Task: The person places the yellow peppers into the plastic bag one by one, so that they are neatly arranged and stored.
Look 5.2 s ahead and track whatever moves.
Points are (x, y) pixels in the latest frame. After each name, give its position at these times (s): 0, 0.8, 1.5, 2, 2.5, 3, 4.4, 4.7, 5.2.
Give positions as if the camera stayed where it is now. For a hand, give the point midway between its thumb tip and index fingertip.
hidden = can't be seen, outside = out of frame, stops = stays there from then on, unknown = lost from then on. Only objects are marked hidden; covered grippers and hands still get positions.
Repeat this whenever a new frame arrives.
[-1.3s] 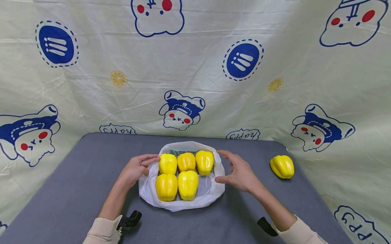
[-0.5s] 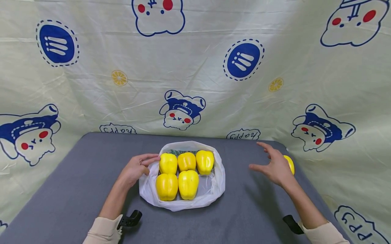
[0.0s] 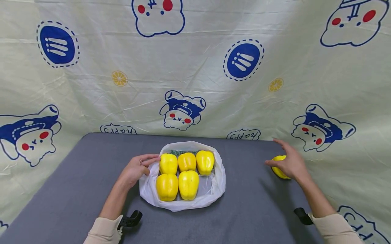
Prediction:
right hand: (275, 150) (285, 154) (285, 160) (285, 162) (287, 164) (288, 164) (287, 165) (287, 165) (280, 162)

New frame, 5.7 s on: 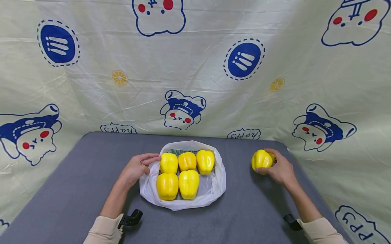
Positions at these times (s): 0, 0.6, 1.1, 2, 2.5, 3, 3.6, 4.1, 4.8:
yellow bell pepper: (263, 161) (243, 159) (227, 159) (211, 170) (210, 175) (210, 180) (209, 184) stops
right hand: (266, 159) (248, 157) (233, 159) (216, 169) (215, 175) (214, 179) (211, 184) stops

